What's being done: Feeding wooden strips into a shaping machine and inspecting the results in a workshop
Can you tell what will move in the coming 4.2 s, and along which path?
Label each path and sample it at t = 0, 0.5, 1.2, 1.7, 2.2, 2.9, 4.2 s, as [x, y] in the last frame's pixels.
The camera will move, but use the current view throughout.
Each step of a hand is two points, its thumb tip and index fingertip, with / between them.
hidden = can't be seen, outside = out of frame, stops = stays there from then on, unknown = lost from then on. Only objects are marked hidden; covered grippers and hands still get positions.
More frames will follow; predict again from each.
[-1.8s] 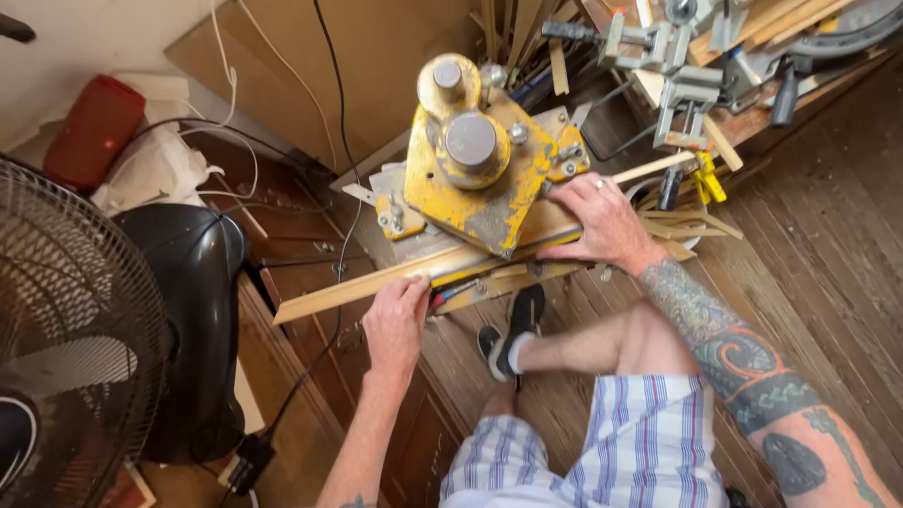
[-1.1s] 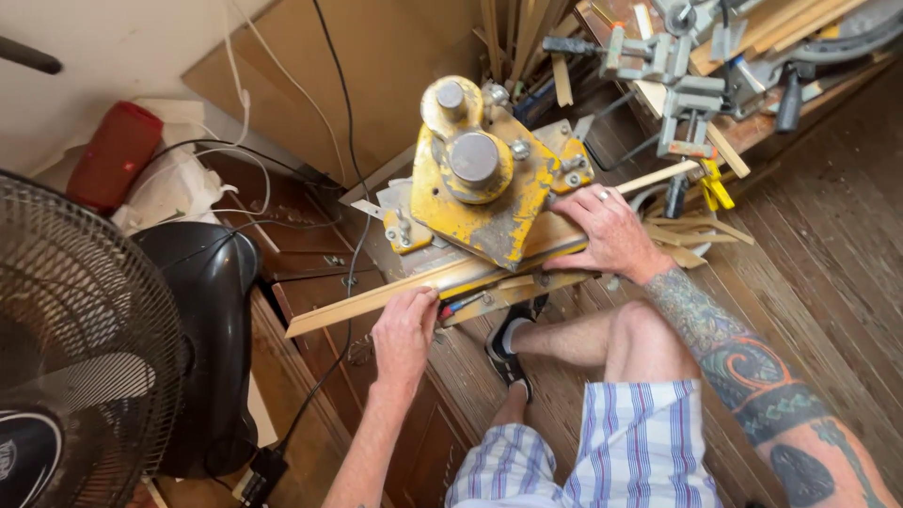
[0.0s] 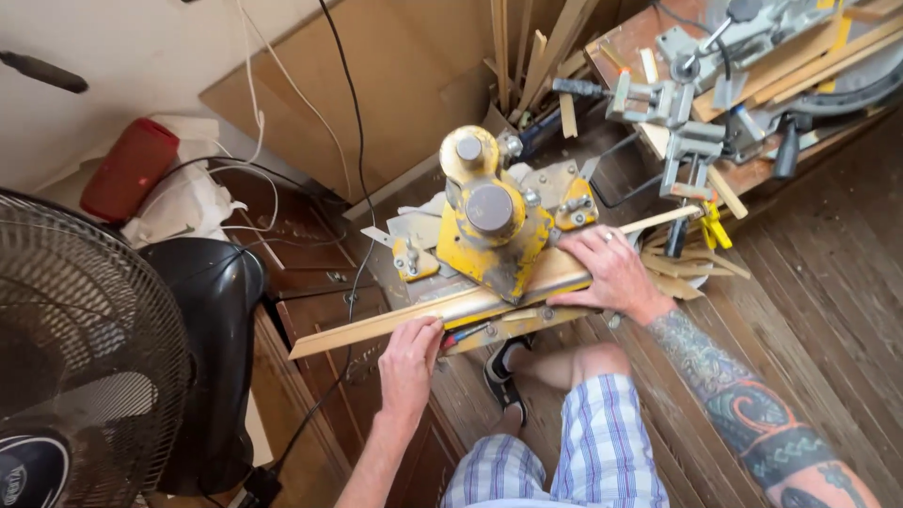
thin pale wooden strip: [626, 229] [627, 228] [626, 228] [628, 228] [627, 225] [628, 228] [691, 241]
left hand: [444, 335]/[439, 325] [440, 333]/[442, 326] [441, 331]/[444, 328] [440, 332]/[445, 328] [446, 333]/[442, 321] [441, 332]/[443, 328] [635, 273]/[607, 252]
right hand: [548, 305]/[558, 245] [546, 303]/[560, 246] [546, 302]/[559, 246] [545, 300]/[560, 247] [550, 298]/[561, 241] [546, 301]/[560, 245] [657, 270]/[631, 261]

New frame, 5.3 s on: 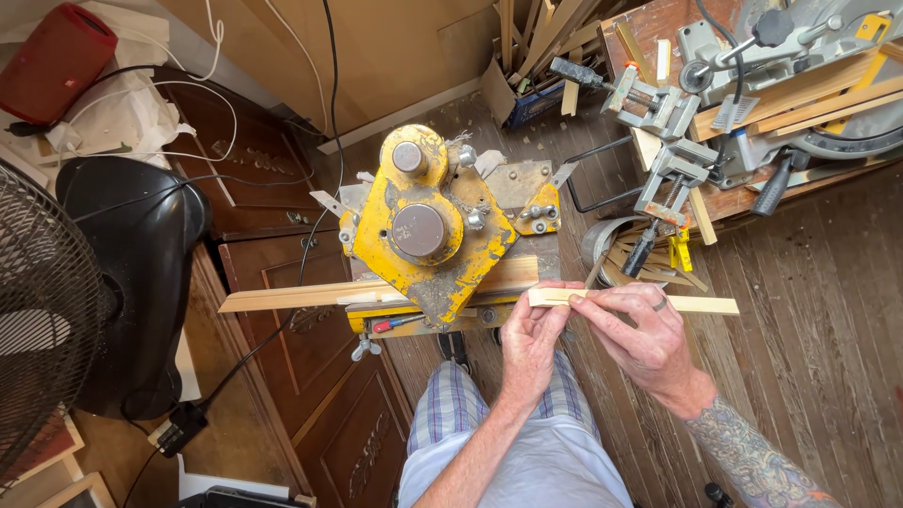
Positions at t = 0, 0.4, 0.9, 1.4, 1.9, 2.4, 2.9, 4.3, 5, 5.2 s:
thin pale wooden strip: [634, 301] [631, 300] [621, 272] [600, 245] [589, 242] [588, 242] [585, 241] [582, 249] stops
left hand: [563, 306]/[563, 282] [563, 303]/[562, 280] [543, 277]/[536, 263] [553, 301]/[535, 259] [541, 298]/[525, 257] [534, 292]/[524, 255] [531, 290]/[522, 256] [390, 324]/[392, 311] stops
right hand: [589, 315]/[576, 307] [588, 314]/[575, 304] [576, 288]/[552, 281] [545, 260]/[528, 251] [538, 255]/[523, 251] [542, 256]/[523, 252] [544, 257]/[521, 253] [490, 311]/[512, 252] stops

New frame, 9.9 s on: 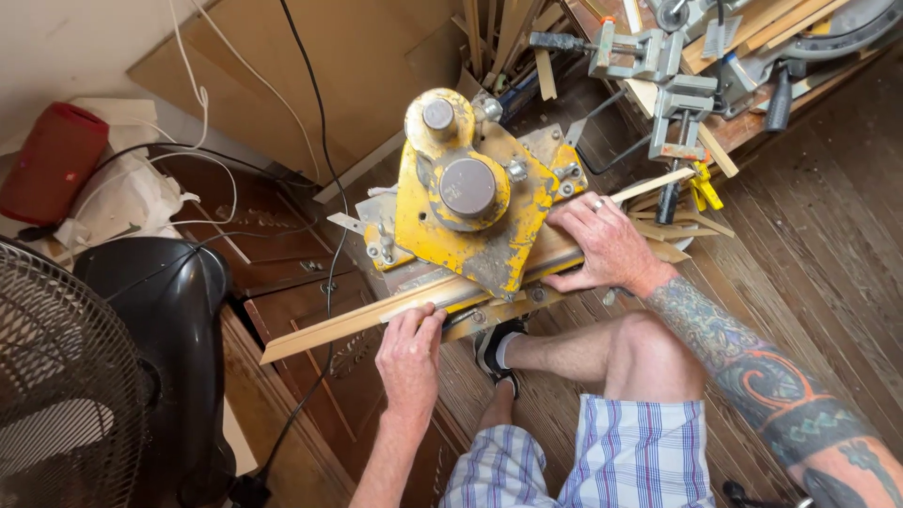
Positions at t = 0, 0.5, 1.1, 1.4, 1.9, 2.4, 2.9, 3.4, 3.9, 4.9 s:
thin pale wooden strip: [618, 198] [623, 189] [649, 197] [699, 228] [701, 226] [701, 225] [699, 226] [698, 226] [697, 226] [636, 188]
left hand: [438, 322]/[444, 317] [443, 316]/[442, 311] [610, 282]/[585, 262] [626, 257]/[616, 245] [631, 261]/[619, 242] [630, 260]/[618, 242] [627, 261]/[614, 244] [625, 258]/[612, 243] [624, 254]/[614, 241] [607, 253]/[584, 222]
right hand: [540, 279]/[548, 222] [578, 229]/[550, 213] [609, 226]/[584, 207] [653, 254]/[640, 236] [660, 255]/[647, 239] [659, 252]/[646, 239] [659, 252]/[644, 240] [658, 254]/[641, 242] [654, 253]/[639, 241] [588, 223]/[565, 215]

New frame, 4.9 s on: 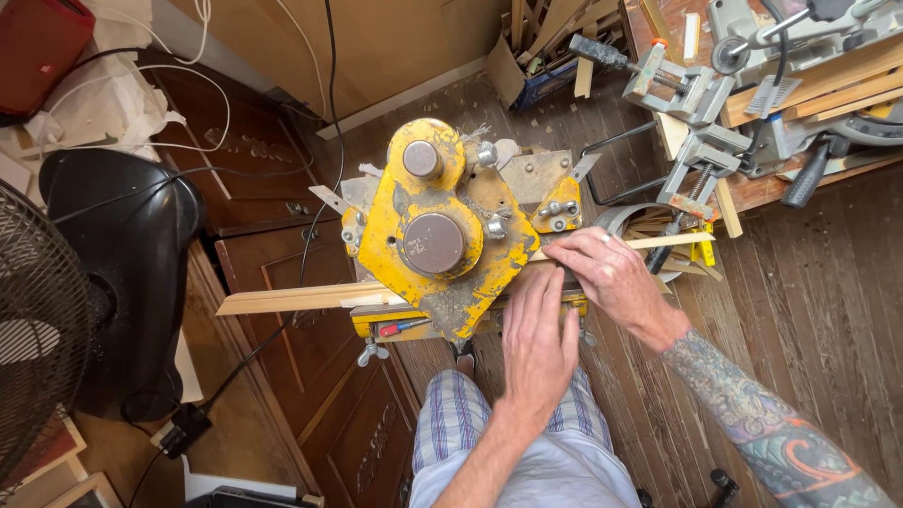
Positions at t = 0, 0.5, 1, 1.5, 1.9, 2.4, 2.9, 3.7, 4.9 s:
thin pale wooden strip: [625, 244] [618, 242] [616, 242] [615, 240] [611, 239] [612, 240] [611, 239] [604, 242] [603, 255]
left hand: [574, 308]/[560, 270] [564, 302]/[545, 259] [551, 302]/[541, 261] [553, 303]/[541, 261] [549, 301]/[540, 260] [550, 299]/[541, 260] [551, 298]/[540, 259] [548, 299]/[539, 256] [390, 325]/[400, 319]
right hand: [569, 264]/[547, 251] [564, 260]/[546, 254] [571, 260]/[543, 256] [567, 260]/[547, 257] [567, 259]/[547, 256] [564, 260]/[548, 259] [564, 261]/[547, 258] [539, 291]/[534, 253] [503, 313]/[528, 253]

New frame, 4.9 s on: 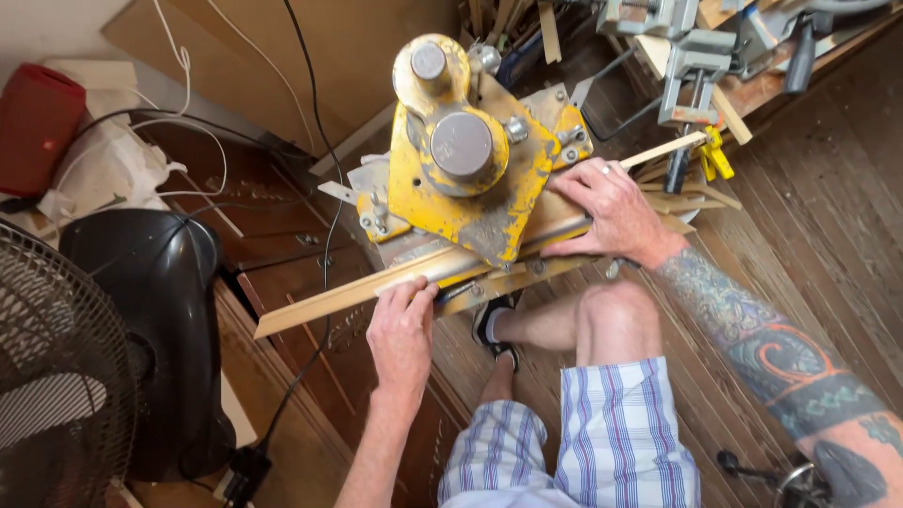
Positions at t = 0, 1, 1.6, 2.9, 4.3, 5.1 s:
thin pale wooden strip: [625, 164] [624, 162] [622, 162] [631, 154] [738, 183] [672, 157]
left hand: [429, 298]/[437, 290] [429, 299]/[437, 291] [429, 297]/[435, 291] [435, 294]/[440, 285] [661, 224]/[646, 204] [591, 190]/[579, 186]
right hand: [539, 254]/[549, 187] [538, 254]/[549, 188] [536, 251]/[546, 189] [584, 183]/[557, 185] [685, 219]/[674, 207] [626, 192]/[600, 186]

